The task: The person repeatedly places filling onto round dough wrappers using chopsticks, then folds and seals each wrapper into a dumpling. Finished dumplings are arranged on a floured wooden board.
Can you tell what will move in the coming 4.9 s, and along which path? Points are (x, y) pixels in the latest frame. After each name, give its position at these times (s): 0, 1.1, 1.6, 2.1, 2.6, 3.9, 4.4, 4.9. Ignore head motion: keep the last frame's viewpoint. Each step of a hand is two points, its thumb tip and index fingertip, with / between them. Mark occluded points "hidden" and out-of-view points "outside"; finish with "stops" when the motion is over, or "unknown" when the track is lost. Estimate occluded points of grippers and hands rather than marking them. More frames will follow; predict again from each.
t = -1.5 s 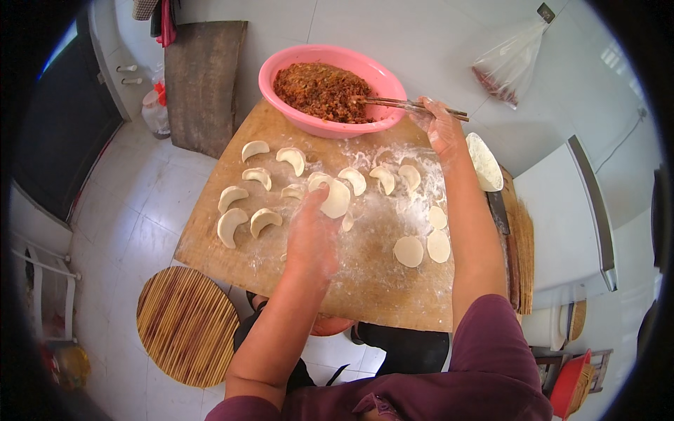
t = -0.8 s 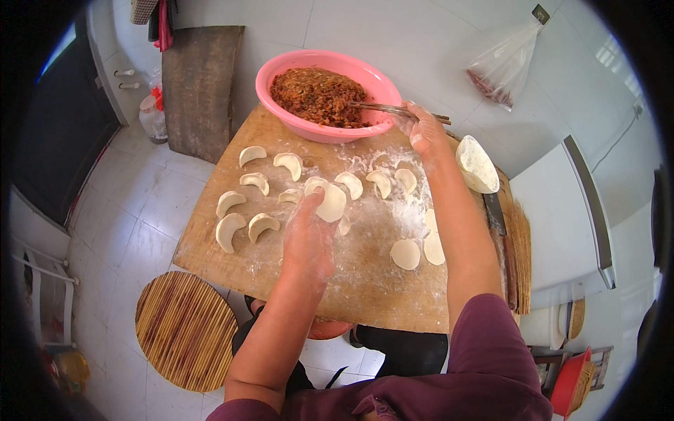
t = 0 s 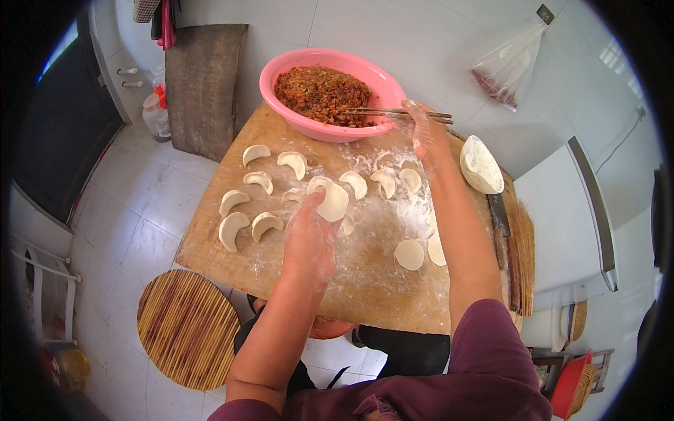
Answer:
wooden chopsticks: (398, 114) (410, 111) (399, 118) (412, 116) (399, 183) (392, 211) (415, 154) (368, 168)
round dough wrapper: (330, 200) (321, 193) (348, 205) (328, 195) (312, 186) (312, 189) (259, 182) (253, 185)
left hand: (318, 189)/(324, 183) (297, 182)/(311, 174) (334, 190)/(346, 186) (300, 182)/(322, 173) (267, 180)/(310, 164) (270, 184)/(307, 165) (231, 182)/(252, 159) (224, 187)/(248, 162)
right hand: (406, 102)/(404, 102) (422, 98)/(420, 98) (409, 106)/(407, 105) (423, 106)/(418, 105) (424, 180)/(418, 171) (432, 201)/(417, 204) (449, 154)/(433, 153) (360, 163)/(360, 163)

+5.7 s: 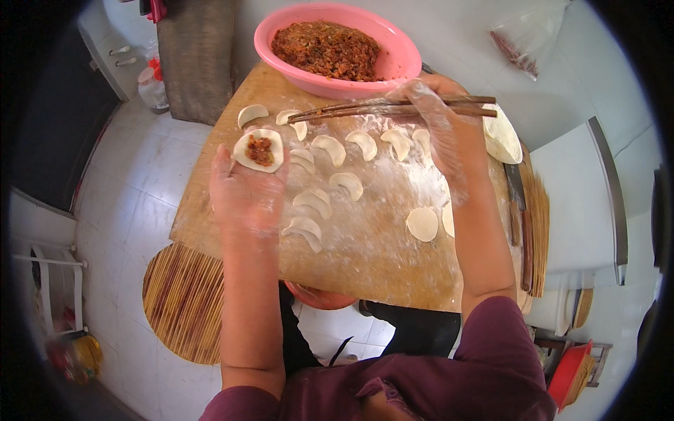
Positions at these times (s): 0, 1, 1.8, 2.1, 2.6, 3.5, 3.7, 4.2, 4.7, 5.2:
wooden chopsticks: (392, 107) (432, 70) (404, 78) (399, 75) (389, 74) (400, 84) (387, 120) (386, 120) (381, 122) (380, 106)
round dough wrapper: (259, 151) (279, 152) (278, 155) (280, 154) (281, 153) (284, 149) (289, 150) (290, 149) (291, 151) (300, 149)
left hand: (224, 151)/(251, 130) (244, 147)/(274, 126) stops
right hand: (409, 87)/(400, 89) (449, 61)/(441, 62) (415, 70)/(410, 70) (410, 66)/(402, 67) (392, 69)/(389, 67) (444, 77)/(432, 75) (432, 105)/(414, 104) (432, 106)/(415, 105) (429, 99)/(417, 97) (427, 66)/(411, 66)

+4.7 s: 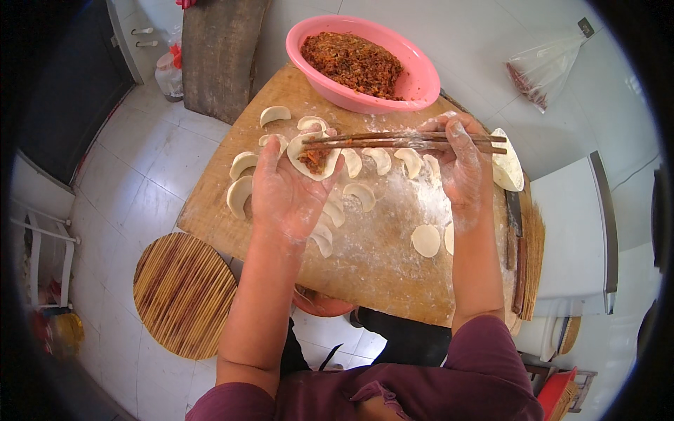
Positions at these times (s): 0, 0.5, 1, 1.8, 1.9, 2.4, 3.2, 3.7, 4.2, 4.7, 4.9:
wooden chopsticks: (405, 140) (408, 125) (433, 114) (435, 127) (433, 125) (428, 123) (410, 91) stops
round dough wrapper: (313, 156) (322, 155) (331, 156) (355, 169) (356, 169) (353, 169) (363, 183) (409, 239) (404, 231) (394, 231) (394, 229)
left hand: (273, 140)/(313, 126) (278, 138)/(321, 123) (282, 133)/(337, 125) (300, 130)/(370, 141) (300, 130)/(370, 140) (299, 131)/(367, 138) (334, 143)/(378, 157) (399, 191)/(425, 200) (418, 252)/(431, 220) (412, 243)/(414, 213) (409, 243)/(409, 193)
right hand: (450, 124)/(438, 120) (452, 94)/(437, 91) (485, 76)/(467, 73) (475, 76)/(456, 73) (472, 75)/(453, 73) (470, 79)/(453, 75) (433, 161)/(451, 141) (423, 263)/(419, 259) (422, 236)/(427, 229) (411, 231)/(414, 221) (405, 233)/(408, 219)

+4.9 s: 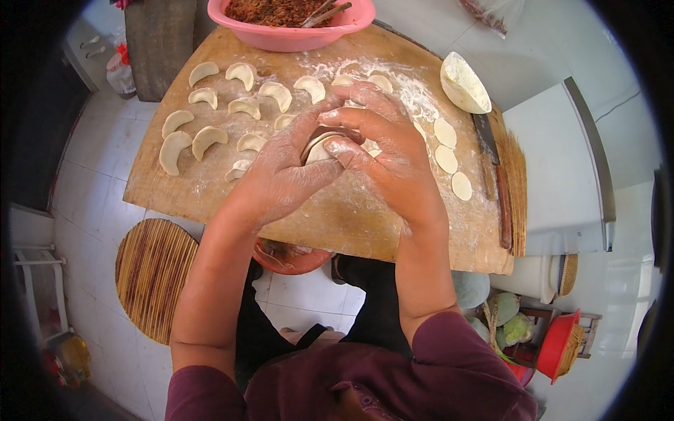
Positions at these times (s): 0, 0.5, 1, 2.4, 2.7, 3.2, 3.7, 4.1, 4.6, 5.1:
round dough wrapper: (323, 148) (318, 131) (321, 102) (324, 108) (322, 113) (325, 113) (327, 119) (332, 128) (330, 133) (332, 136)
left hand: (343, 161)/(340, 109) (326, 144)/(326, 111) (321, 121)/(313, 87) (322, 126)/(319, 92) (323, 129)/(321, 96) (325, 129)/(322, 96) (334, 132)/(333, 104) (340, 141)/(338, 106) (337, 145)/(334, 108) (346, 151)/(348, 125)
right hand: (336, 150)/(336, 133) (341, 135)/(348, 111) (339, 122)/(345, 101) (344, 128)/(351, 105) (345, 133)/(347, 107) (343, 126)/(354, 101) (345, 134)/(353, 114) (346, 141)/(349, 119) (350, 141)/(351, 126) (349, 148)/(349, 133)

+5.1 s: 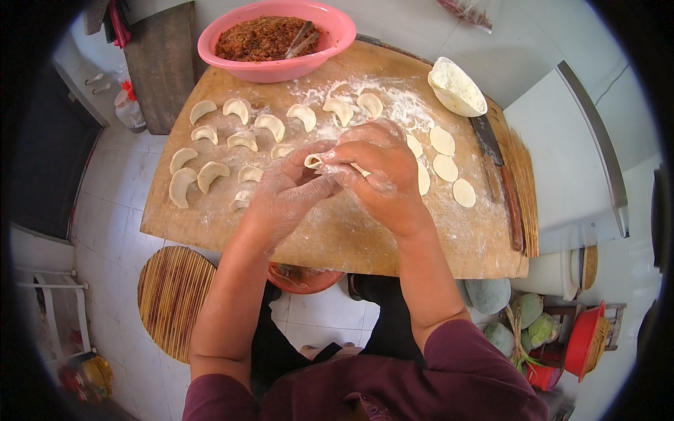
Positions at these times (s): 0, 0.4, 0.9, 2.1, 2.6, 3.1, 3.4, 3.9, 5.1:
round dough wrapper: (318, 162) (321, 164) (340, 174) (313, 165) (307, 169) (319, 158) (317, 153) (358, 147) (321, 150)
round dough wrapper: hidden hidden hidden (398, 179) (398, 179) (398, 179) (398, 179) (398, 179) (349, 169)
left hand: (334, 175)/(336, 149) (333, 182)/(337, 157) (339, 186)/(347, 173) (324, 178)/(326, 145) (320, 177)/(318, 140) (311, 170)/(317, 137) (309, 160)/(322, 136) (240, 129)/(241, 117) (285, 134)/(293, 127)
right hand: (335, 172)/(332, 159) (337, 175)/(332, 161) (332, 181)/(324, 166) (317, 173)/(304, 150) (315, 178)/(303, 150) (324, 161)/(320, 130) (323, 167)/(322, 128) (351, 159)/(356, 139) (370, 174)/(370, 164)

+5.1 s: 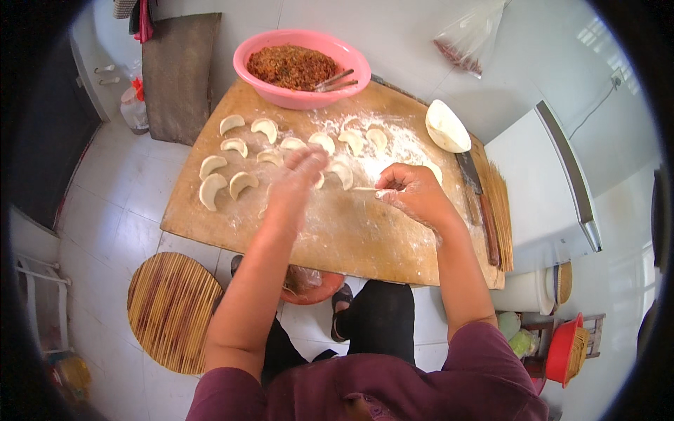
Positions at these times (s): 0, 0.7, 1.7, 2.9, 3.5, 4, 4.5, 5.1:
wooden chopsticks: (336, 81) (354, 51) (363, 76) (352, 129) (363, 132) (353, 131) (357, 126) (362, 122)
round dough wrapper: (368, 189) (305, 152) (295, 151) (281, 134) (279, 136) (285, 139) (286, 141) (292, 140)
left hand: (317, 156)/(319, 150) (309, 155)/(305, 141) (288, 147)/(292, 142) (240, 133)/(276, 118) (240, 134)/(275, 121) (247, 132)/(281, 123) (247, 133)/(282, 123) (252, 131)/(292, 121)
right hand: (381, 196)/(381, 188) (340, 47)/(341, 56) (368, 71)/(366, 70) (380, 127)/(372, 125) (395, 126)/(387, 126) (379, 126)/(375, 126) (390, 118)/(383, 121) (387, 116)/(385, 109)

